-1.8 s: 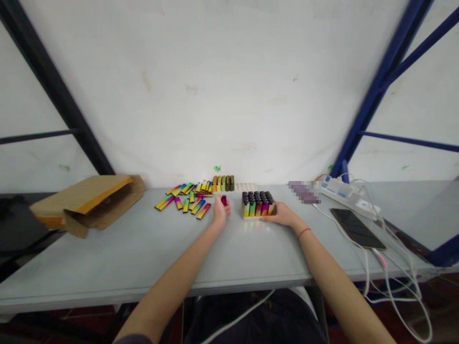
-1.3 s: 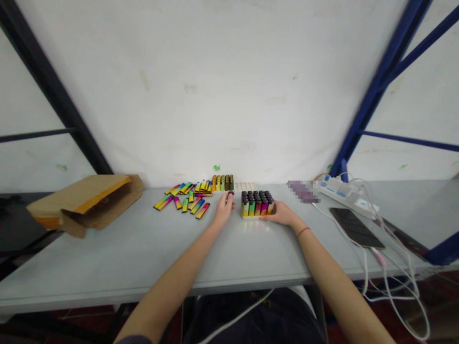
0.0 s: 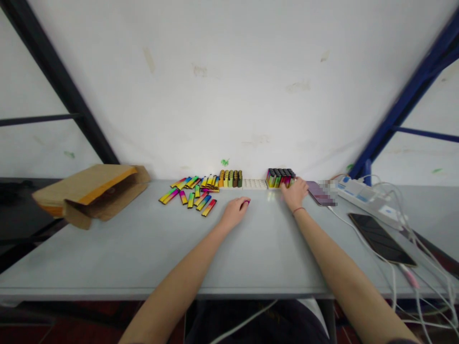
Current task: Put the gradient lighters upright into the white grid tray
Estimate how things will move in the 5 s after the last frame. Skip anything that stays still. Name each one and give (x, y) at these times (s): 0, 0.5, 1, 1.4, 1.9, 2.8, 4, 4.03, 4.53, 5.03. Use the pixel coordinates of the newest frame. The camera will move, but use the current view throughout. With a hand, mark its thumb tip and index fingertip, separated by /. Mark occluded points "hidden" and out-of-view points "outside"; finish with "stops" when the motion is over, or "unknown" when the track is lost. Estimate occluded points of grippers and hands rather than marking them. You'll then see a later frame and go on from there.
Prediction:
tray filled with gradient lighters: (280, 179) (280, 179) (277, 178) (254, 178) stops
white grid tray: (255, 183) (259, 196) (264, 200) (264, 200) (261, 204) (263, 208) (272, 215) stops
purple-yellow gradient lighter: (245, 203) (247, 197) (255, 208) (254, 209) (246, 197) (232, 199) (247, 191) (249, 187) (273, 196) (273, 197)
left hand: (247, 203)/(251, 202) (247, 200)/(251, 197) (256, 212)/(259, 209) (256, 212)/(259, 209) (245, 197)/(249, 197) (229, 194)/(233, 200) (248, 184)/(248, 185) (252, 184)/(252, 184) (273, 194)/(275, 191) (232, 188)/(229, 194)
right hand: (284, 183)/(294, 178) (260, 210)/(261, 205) (281, 190)/(282, 180) (265, 188)/(260, 181) (262, 214)/(266, 199) (261, 217)/(266, 200) (270, 222)/(271, 203) stops

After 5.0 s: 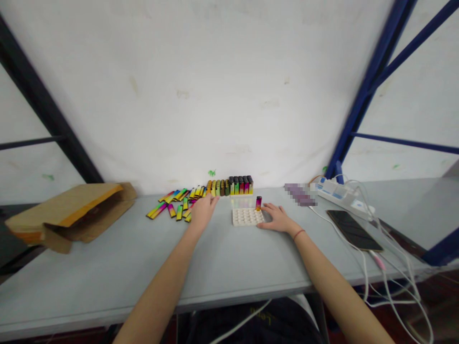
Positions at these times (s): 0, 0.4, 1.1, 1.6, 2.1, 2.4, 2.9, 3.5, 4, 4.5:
red-yellow gradient lighter: (200, 214) (202, 211) (216, 207) (213, 205) (211, 205) (211, 206) (233, 197) (255, 204) stops
left hand: (219, 197)/(216, 203) (205, 212)/(202, 214) (216, 196)/(217, 201) (208, 193)/(216, 206) (207, 199)/(213, 208) (208, 200)/(212, 208) (238, 195)/(238, 199) (259, 209)/(258, 201) (257, 207)/(261, 199) (201, 210)/(194, 210)

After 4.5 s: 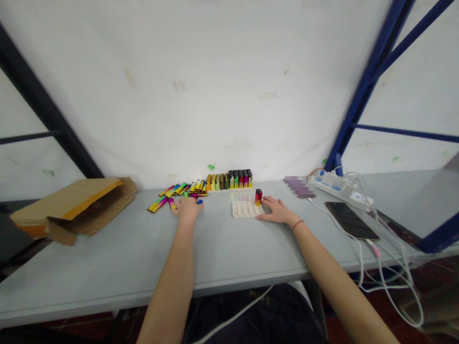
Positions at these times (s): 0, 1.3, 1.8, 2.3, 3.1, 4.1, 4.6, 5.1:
blue-yellow gradient lighter: (198, 203) (214, 196) (211, 196) (212, 197) (253, 199) (258, 201) stops
red-yellow gradient lighter: (189, 203) (189, 203) (189, 203) (189, 203) (189, 203) (189, 203) (189, 203) (206, 198)
left hand: (201, 204)/(195, 204) (210, 185)/(218, 195) (208, 192)/(214, 198) (209, 189)/(216, 196) (256, 203)/(257, 197) (256, 204)/(262, 195) (214, 193)/(215, 188) (209, 198)/(206, 200)

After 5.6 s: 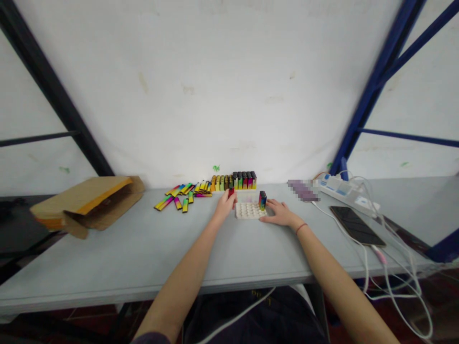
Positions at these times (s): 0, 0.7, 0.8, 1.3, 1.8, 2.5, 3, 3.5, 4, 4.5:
red-yellow gradient lighter: (231, 193) (222, 196) (222, 196) (218, 197) (241, 192) (257, 204) (262, 205) stops
left hand: (236, 193)/(234, 196) (217, 188)/(223, 197) (217, 188)/(223, 197) (213, 189)/(220, 197) (243, 195)/(244, 191) (257, 205)/(258, 199) (263, 209)/(266, 202) (262, 207)/(266, 199) (219, 198)/(219, 190) (212, 200)/(212, 198)

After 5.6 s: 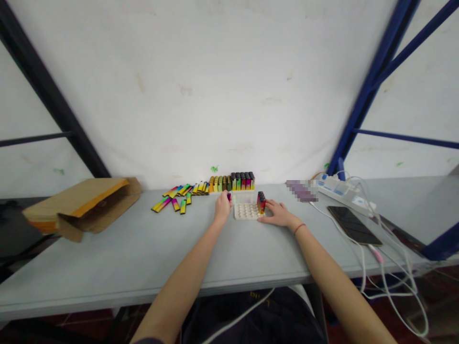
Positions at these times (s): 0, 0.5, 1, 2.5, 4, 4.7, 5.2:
green-yellow gradient lighter: (183, 206) (183, 206) (183, 206) (183, 206) (211, 195) (212, 195) (216, 196)

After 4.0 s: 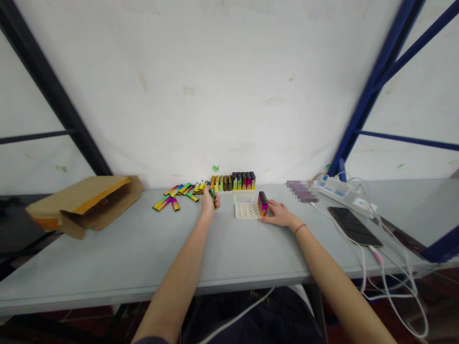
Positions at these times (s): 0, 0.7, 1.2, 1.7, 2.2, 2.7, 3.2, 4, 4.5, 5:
green-yellow gradient lighter: (212, 194) (213, 195) (217, 195) (218, 194) (221, 197) (226, 194) (254, 198) stops
green-yellow gradient lighter: (192, 197) (192, 197) (192, 197) (192, 197) (192, 197) (192, 197) (192, 197) (197, 197) (199, 197) (209, 203)
left hand: (208, 184)/(215, 195) (208, 187)/(214, 196) (214, 191)/(218, 197) (212, 184)/(220, 191) (218, 188)/(222, 194) (226, 187)/(226, 190) (255, 198)/(255, 195) (205, 191)/(207, 189) (198, 202)/(199, 197) (209, 208)/(209, 203)

